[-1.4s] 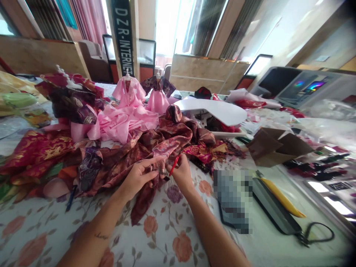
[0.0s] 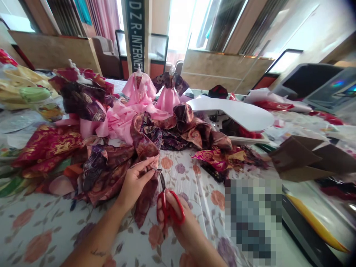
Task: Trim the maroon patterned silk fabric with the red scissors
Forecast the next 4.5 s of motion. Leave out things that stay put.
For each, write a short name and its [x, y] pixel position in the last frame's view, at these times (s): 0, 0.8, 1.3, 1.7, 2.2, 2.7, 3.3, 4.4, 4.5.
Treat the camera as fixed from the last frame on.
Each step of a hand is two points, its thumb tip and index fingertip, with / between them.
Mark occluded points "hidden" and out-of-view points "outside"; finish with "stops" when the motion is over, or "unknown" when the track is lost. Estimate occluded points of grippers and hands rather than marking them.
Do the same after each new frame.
red-handled scissors: [165, 198] [162, 197] [165, 196] [167, 195] [165, 198] [165, 200] [165, 200] [170, 192] [170, 193]
left hand: [156, 170]/[155, 158] [152, 178]/[157, 162] [154, 173]/[157, 166] [159, 172]/[161, 162] [159, 173]/[159, 165] [160, 174]/[159, 172] [161, 174]/[159, 172] [151, 179]/[157, 172] [150, 179]/[155, 172]
right hand: [166, 188]/[158, 205] [161, 189]/[155, 208] [164, 187]/[156, 203] [162, 187]/[156, 200] [159, 191]/[156, 205] [159, 192]/[157, 209] [159, 192]/[158, 210] [163, 195]/[173, 205] [163, 195]/[174, 206]

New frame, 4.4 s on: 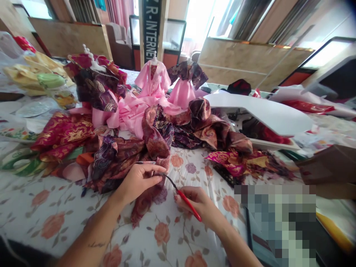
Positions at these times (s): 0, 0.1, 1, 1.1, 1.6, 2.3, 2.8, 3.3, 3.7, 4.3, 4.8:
red-handled scissors: [180, 193] [180, 194] [179, 195] [179, 195] [179, 195] [179, 195] [173, 199] [173, 204] [173, 203] stops
left hand: [161, 177]/[167, 170] [160, 177]/[166, 170] [161, 179]/[167, 172] [161, 179]/[167, 172] [160, 181]/[166, 172] [162, 180]/[169, 168] [166, 180]/[171, 166] [169, 180]/[171, 165] [168, 176]/[168, 162] [162, 173]/[166, 172] [168, 177]/[165, 171]
right hand: [173, 196]/[183, 207] [174, 196]/[184, 208] [172, 199]/[182, 207] [172, 199]/[182, 208] [172, 201]/[183, 209] [171, 196]/[179, 209] [167, 194]/[169, 211] [170, 196]/[163, 211] [170, 196]/[163, 212] [172, 195]/[163, 209] [168, 195]/[160, 210]

